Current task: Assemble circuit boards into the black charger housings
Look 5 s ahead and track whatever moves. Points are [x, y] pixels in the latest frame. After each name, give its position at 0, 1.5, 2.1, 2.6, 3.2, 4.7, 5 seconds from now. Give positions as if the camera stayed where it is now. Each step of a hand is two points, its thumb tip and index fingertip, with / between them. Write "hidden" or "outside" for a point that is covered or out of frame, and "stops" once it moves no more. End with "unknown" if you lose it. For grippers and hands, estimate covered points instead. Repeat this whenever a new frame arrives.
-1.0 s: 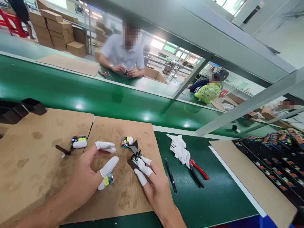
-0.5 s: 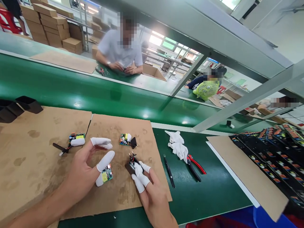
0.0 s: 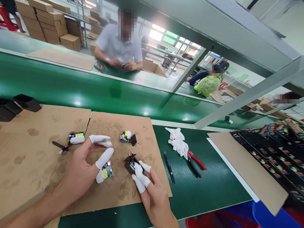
black charger housing with circuit board and plug cap: [132, 165] [126, 185] [126, 190] [126, 186] [127, 183] [147, 177] [144, 173]
left hand: [111, 147]/[107, 141] [131, 202]/[132, 180] [125, 197]/[129, 184] [118, 189]/[124, 186] [122, 190]/[124, 187] [120, 169]/[123, 157] [120, 168]/[122, 158]
right hand: [139, 181]/[130, 173] [132, 190]/[137, 165] [135, 186]/[136, 180] [131, 199]/[125, 189] [134, 199]/[124, 191] [153, 188]/[148, 178] [151, 188]/[145, 178]

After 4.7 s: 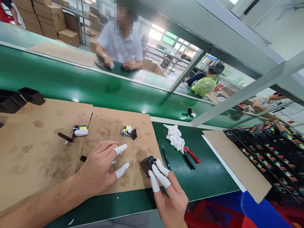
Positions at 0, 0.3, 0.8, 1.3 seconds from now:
black charger housing with circuit board and plug cap: [148, 165] [146, 163] [148, 163] [141, 164]
right hand: [154, 176]/[150, 166] [152, 175]/[147, 166] [151, 171]/[148, 161] [144, 173]/[140, 163]

